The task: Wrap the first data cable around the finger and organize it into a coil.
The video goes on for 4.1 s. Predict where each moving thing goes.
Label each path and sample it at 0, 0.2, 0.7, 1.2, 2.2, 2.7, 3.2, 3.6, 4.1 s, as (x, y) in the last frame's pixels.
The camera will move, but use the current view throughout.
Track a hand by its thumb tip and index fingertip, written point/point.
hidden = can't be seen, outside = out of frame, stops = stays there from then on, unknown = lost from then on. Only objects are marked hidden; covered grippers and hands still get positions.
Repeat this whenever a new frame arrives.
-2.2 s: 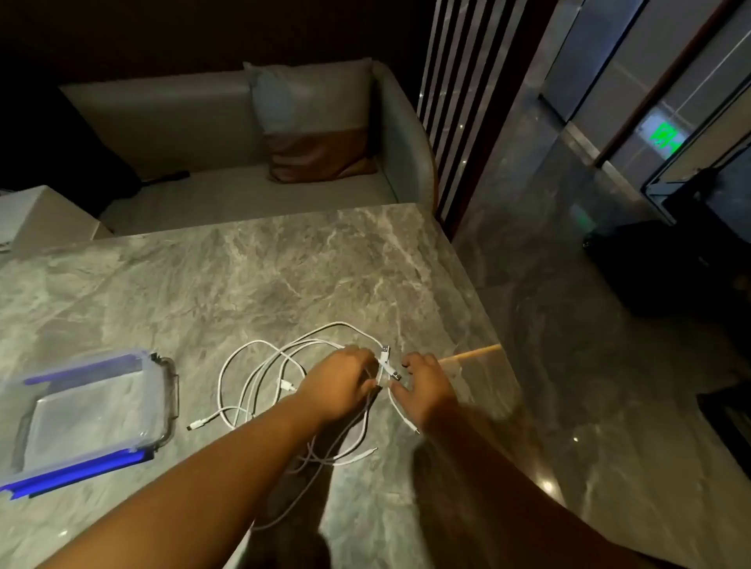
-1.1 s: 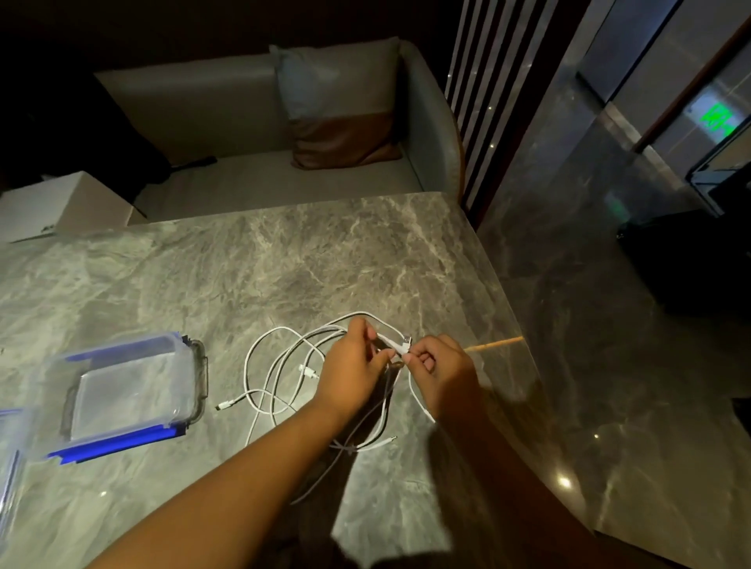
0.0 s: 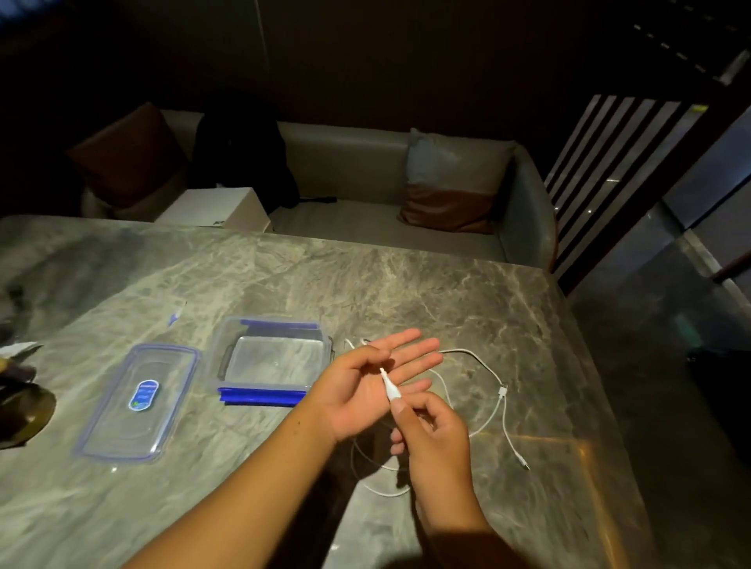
white data cable: (392, 393) (358, 376) (304, 342) (301, 338) (331, 327) (344, 329) (325, 315) (313, 341) (337, 344)
left hand: (397, 360)/(422, 339) (366, 367)/(389, 341) (319, 352)/(353, 342) (317, 350)/(349, 336) (347, 345)/(391, 332) (362, 342)/(407, 325) (331, 292)/(377, 268) (326, 303)/(364, 282) (346, 338)/(381, 323)
right hand: (394, 402)/(390, 412) (363, 396)/(354, 406) (302, 386)/(297, 402) (306, 383)/(300, 405) (317, 267)/(341, 303) (323, 281)/(344, 307) (325, 349)/(314, 372) (306, 383)/(303, 414) (343, 330)/(353, 348)

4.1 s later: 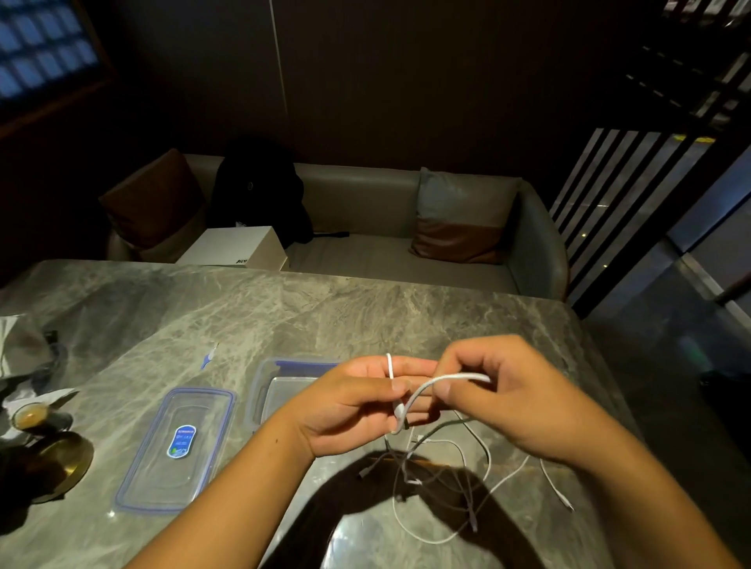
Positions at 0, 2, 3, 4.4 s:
white data cable: (411, 397) (383, 371) (420, 393) (397, 381)
left hand: (416, 389)/(443, 372) (402, 354)/(445, 333) (435, 391)/(464, 379) (415, 352)/(452, 335)
right hand: (427, 386)/(439, 404) (377, 393)/(375, 423) (455, 322)/(449, 346) (395, 383)/(386, 415)

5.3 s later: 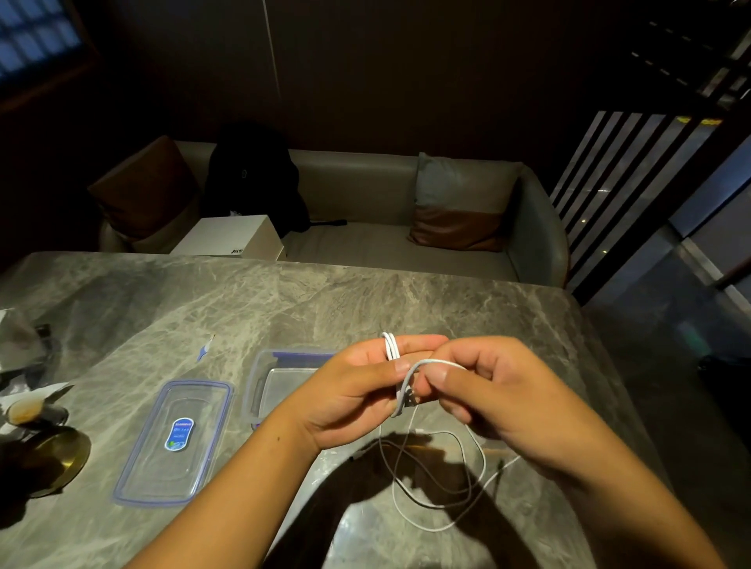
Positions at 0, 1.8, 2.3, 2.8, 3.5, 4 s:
white data cable: (401, 381) (406, 370) (394, 350) (401, 365) (413, 377) (415, 378)
left hand: (419, 363)/(446, 345) (430, 346)/(474, 333) (409, 324)/(440, 308) (417, 341)/(441, 328) (433, 354)/(459, 347) (437, 363)/(463, 353)

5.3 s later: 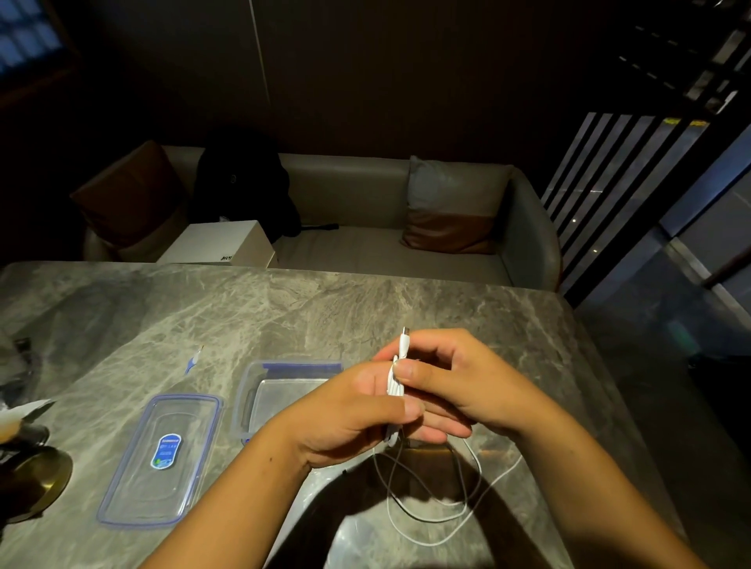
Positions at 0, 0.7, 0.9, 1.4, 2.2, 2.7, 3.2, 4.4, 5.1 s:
white data cable: (395, 385) (398, 380) (408, 371) (417, 386) (405, 404) (396, 394) (399, 389) (396, 390) (351, 391)
left hand: (426, 404)/(457, 385) (428, 401)/(443, 391) (419, 387)/(442, 379) (412, 367)/(427, 362) (407, 370)/(403, 381) (392, 366)/(393, 375) (390, 363)/(391, 370) (387, 375)/(394, 358) (337, 386)/(339, 368)
right hand: (393, 362)/(375, 357) (403, 360)/(394, 362) (419, 356)/(411, 356) (433, 360)/(429, 370) (421, 362)/(426, 360) (407, 393)/(401, 371) (412, 388)/(412, 363) (410, 378)/(413, 365) (365, 376)/(365, 378)

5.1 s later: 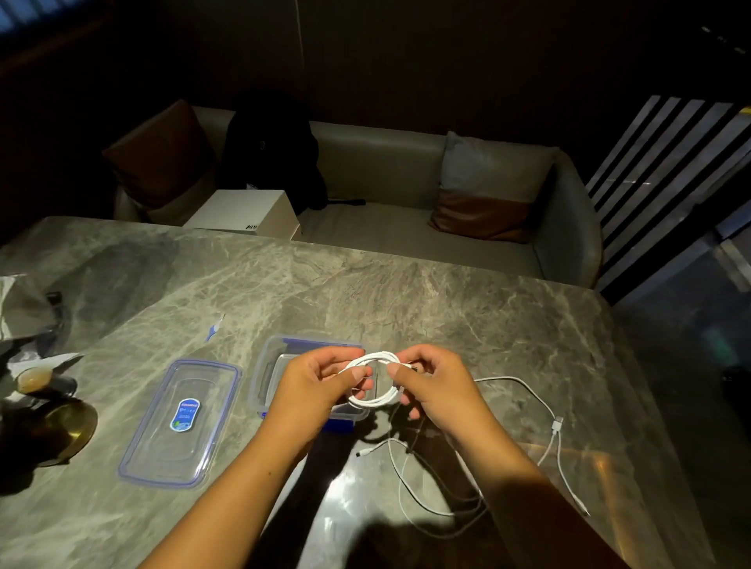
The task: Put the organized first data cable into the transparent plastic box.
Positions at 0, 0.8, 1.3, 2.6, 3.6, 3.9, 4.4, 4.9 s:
white data cable: (374, 379) (303, 366) (302, 367) (296, 371) (292, 367) (294, 366) (292, 363) (297, 371)
left hand: (360, 372)/(363, 353) (287, 354)/(292, 375) (287, 354)/(282, 377) (281, 354)/(270, 377) (283, 353)/(279, 381) (286, 358)/(283, 386) (290, 361)/(280, 372) (312, 372)/(301, 359)
right hand: (390, 365)/(390, 367) (317, 357)/(320, 360) (313, 358)/(315, 360) (305, 368)/(311, 372) (301, 366)/(304, 374) (302, 366)/(305, 372) (297, 376)/(310, 370) (331, 383)/(342, 364)

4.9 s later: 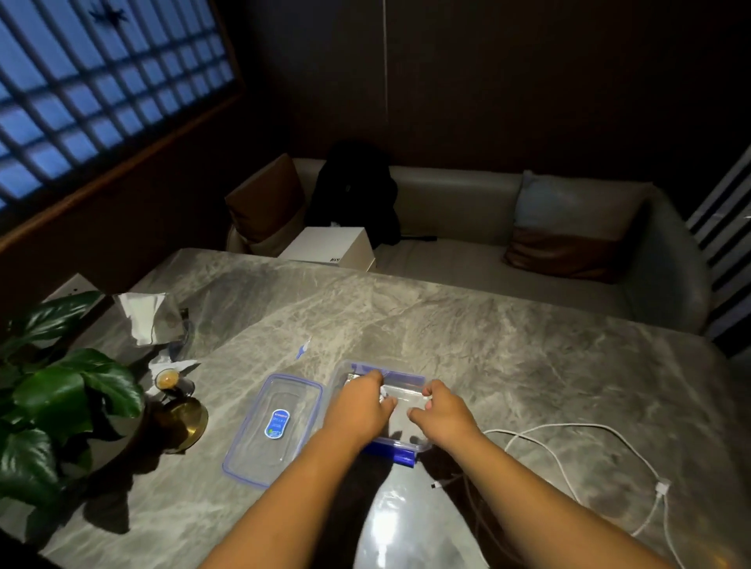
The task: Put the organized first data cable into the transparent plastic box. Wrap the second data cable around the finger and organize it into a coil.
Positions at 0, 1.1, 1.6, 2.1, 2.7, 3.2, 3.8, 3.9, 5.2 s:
white data cable: outside outside outside outside (612, 509) (612, 494) (615, 459) (609, 458) (529, 441)
left hand: (394, 394)/(383, 381) (480, 446)/(473, 408) (614, 507)/(597, 468) (665, 528)/(650, 515) (661, 510)/(645, 506) (670, 504)/(657, 519) (654, 452)/(661, 445) (660, 443)/(654, 432) (491, 415)/(499, 384)
right hand: (410, 407)/(421, 390) (495, 454)/(508, 428) (634, 524)/(639, 508) (681, 517)/(689, 516) (653, 477)/(679, 495) (659, 463)/(676, 485) (690, 467)/(703, 486) (679, 475)/(688, 490) (516, 377)/(518, 405)

